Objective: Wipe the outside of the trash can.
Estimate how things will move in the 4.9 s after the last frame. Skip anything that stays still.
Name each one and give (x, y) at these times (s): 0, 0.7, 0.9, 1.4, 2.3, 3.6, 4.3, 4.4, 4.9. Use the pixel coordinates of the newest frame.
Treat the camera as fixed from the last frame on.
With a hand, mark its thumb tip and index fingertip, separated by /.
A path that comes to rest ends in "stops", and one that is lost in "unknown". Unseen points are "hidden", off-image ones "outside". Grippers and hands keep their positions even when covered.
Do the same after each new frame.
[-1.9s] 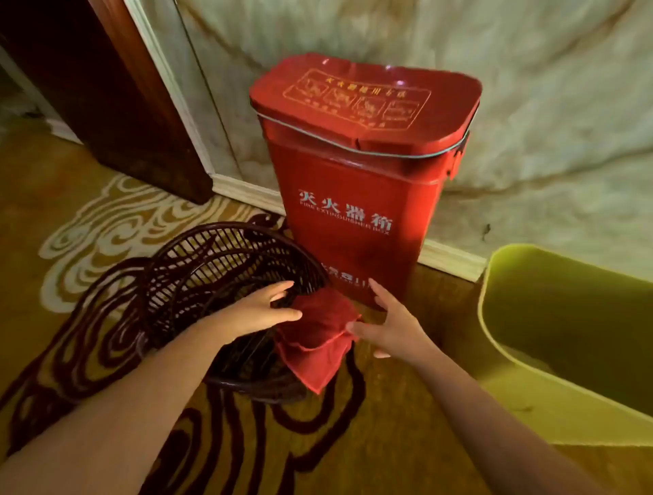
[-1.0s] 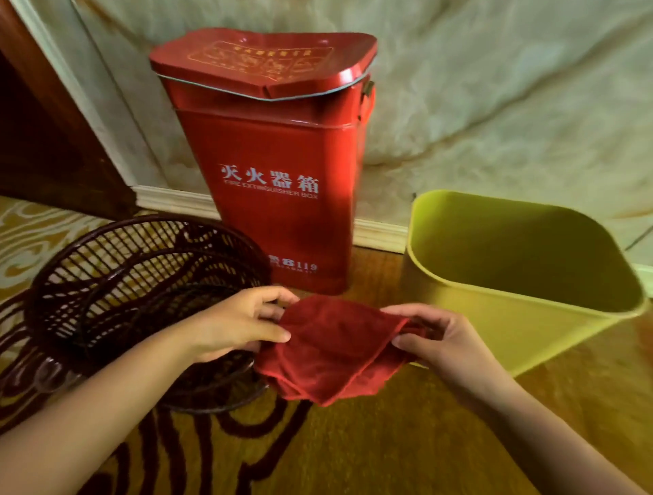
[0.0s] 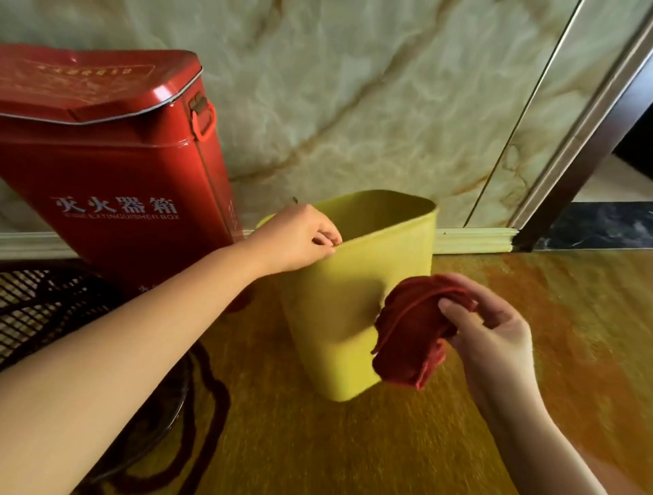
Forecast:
red rag: (413, 327) (365, 277) (361, 265) (330, 265) (388, 268) (404, 263) (385, 266) (367, 278) (342, 256)
yellow-green plastic trash can: (352, 291) (335, 283) (335, 284) (329, 278) (329, 281) (343, 245) (309, 278) (288, 307) (289, 300)
left hand: (331, 247)/(341, 241) (272, 268)/(311, 221) (277, 267)/(315, 219) (272, 263)/(302, 212) (299, 240)/(300, 243) (337, 207)/(341, 176) (358, 234)/(366, 234) (353, 246)/(359, 242) (291, 252)/(302, 248)
right hand: (441, 301)/(446, 273) (344, 277)/(367, 239) (330, 274)/(335, 237) (303, 258)/(308, 223) (400, 241)/(393, 220) (370, 257)/(383, 225) (393, 249)/(399, 225) (371, 262)/(380, 230) (327, 254)/(337, 222)

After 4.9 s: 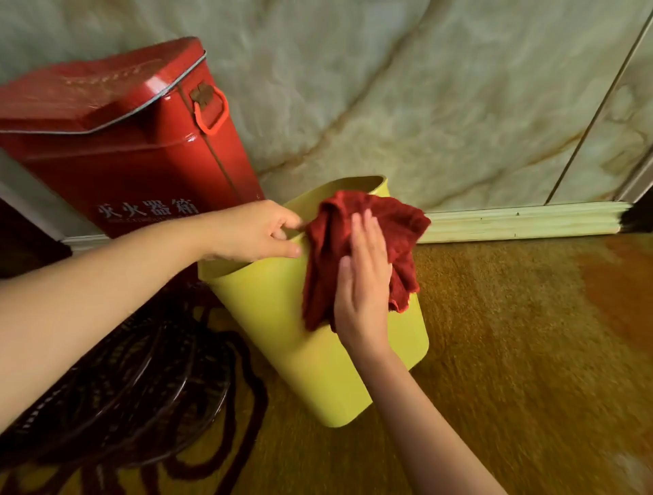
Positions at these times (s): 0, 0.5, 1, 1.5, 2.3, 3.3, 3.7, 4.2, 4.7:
red rag: (359, 257) (394, 333) (382, 276) (459, 266) (476, 260) (513, 296) (477, 275) (451, 256) (407, 267)
yellow-green plastic trash can: (316, 301) (323, 289) (318, 293) (394, 284) (409, 250) (425, 247) (430, 225) (424, 226) (410, 240)
left hand: (303, 253)/(318, 247) (316, 244)/(334, 238) (224, 295)/(232, 288) (424, 207)/(428, 201) (401, 204)/(392, 210) (387, 234)/(380, 233) (432, 228)/(411, 222) (392, 193)/(425, 179) (368, 286)/(368, 237)
right hand: (344, 254)/(356, 214) (377, 314)/(404, 289) (372, 264)/(387, 231) (475, 253)/(488, 211) (457, 257)/(479, 223) (530, 269)/(531, 255) (431, 279)/(488, 250) (438, 271)/(485, 233) (399, 290)/(433, 248)

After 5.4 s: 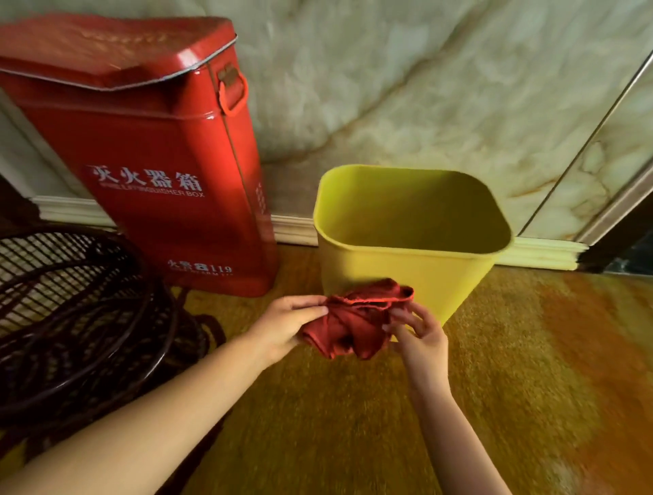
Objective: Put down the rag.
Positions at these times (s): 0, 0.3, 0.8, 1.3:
red rag: (357, 319) (275, 350) (111, 324) (150, 321)
left hand: (326, 315)/(334, 302) (251, 333)/(264, 316) (28, 330)/(41, 308) (72, 302)/(78, 299)
right hand: (387, 321)/(401, 297) (321, 332)/(330, 314) (166, 293)/(157, 281) (187, 293)/(185, 287)

